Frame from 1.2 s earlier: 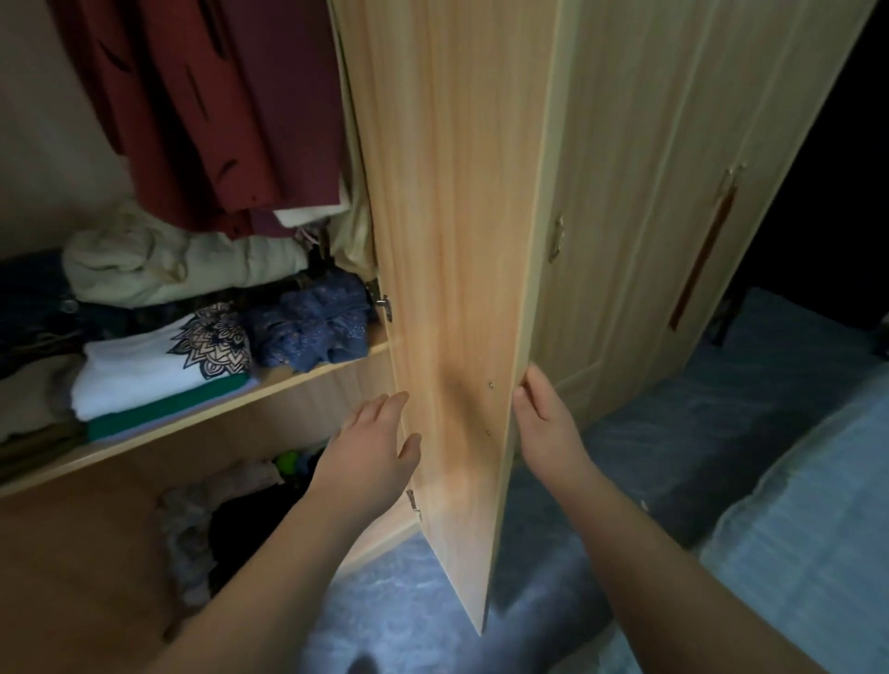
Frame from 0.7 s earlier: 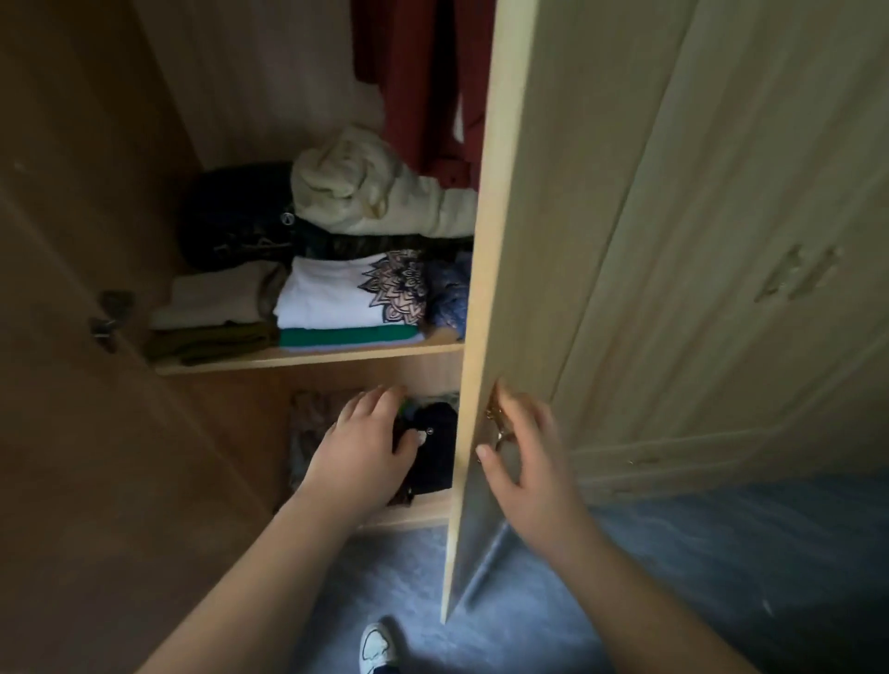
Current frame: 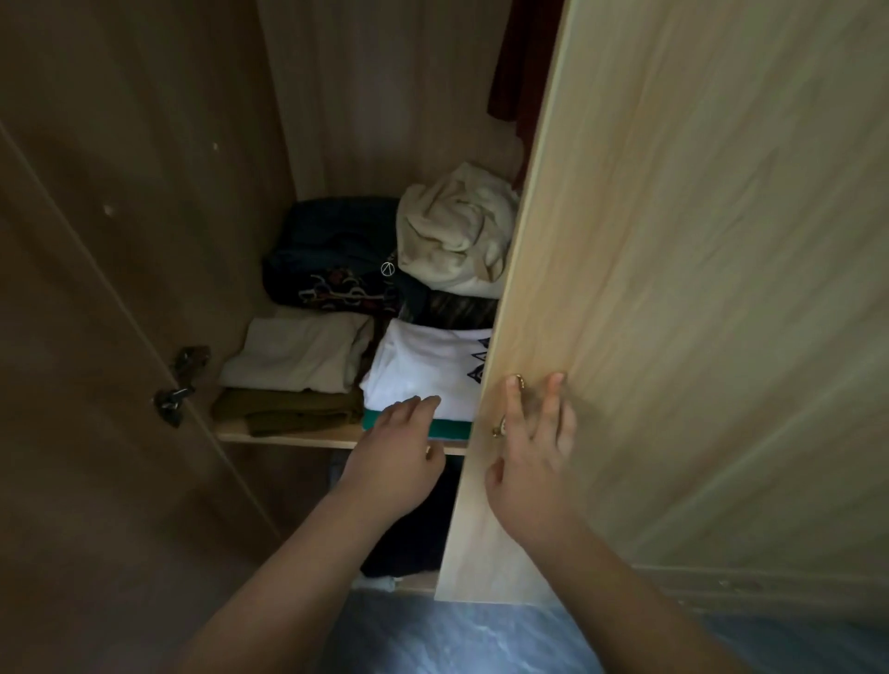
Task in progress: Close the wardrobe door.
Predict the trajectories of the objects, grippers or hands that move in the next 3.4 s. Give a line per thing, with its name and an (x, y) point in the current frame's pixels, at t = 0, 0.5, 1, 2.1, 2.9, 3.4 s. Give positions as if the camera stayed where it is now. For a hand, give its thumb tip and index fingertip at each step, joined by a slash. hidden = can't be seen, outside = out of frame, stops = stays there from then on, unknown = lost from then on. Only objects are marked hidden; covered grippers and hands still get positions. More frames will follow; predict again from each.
light wooden wardrobe door: (674, 306) (648, 377) (648, 377) (648, 377) (693, 277) (656, 290)
light wooden wardrobe door: (83, 459) (83, 459) outside (193, 361) (307, 251) (302, 265)
left hand: (436, 440)/(434, 391) (362, 583)/(340, 515) outside (297, 671)/(323, 588) (447, 437)/(438, 365) (454, 420)/(437, 359)
right hand: (503, 470)/(515, 380) (495, 543)/(484, 482) outside (355, 670)/(396, 523) (517, 441)/(523, 367) (503, 439)/(515, 373)

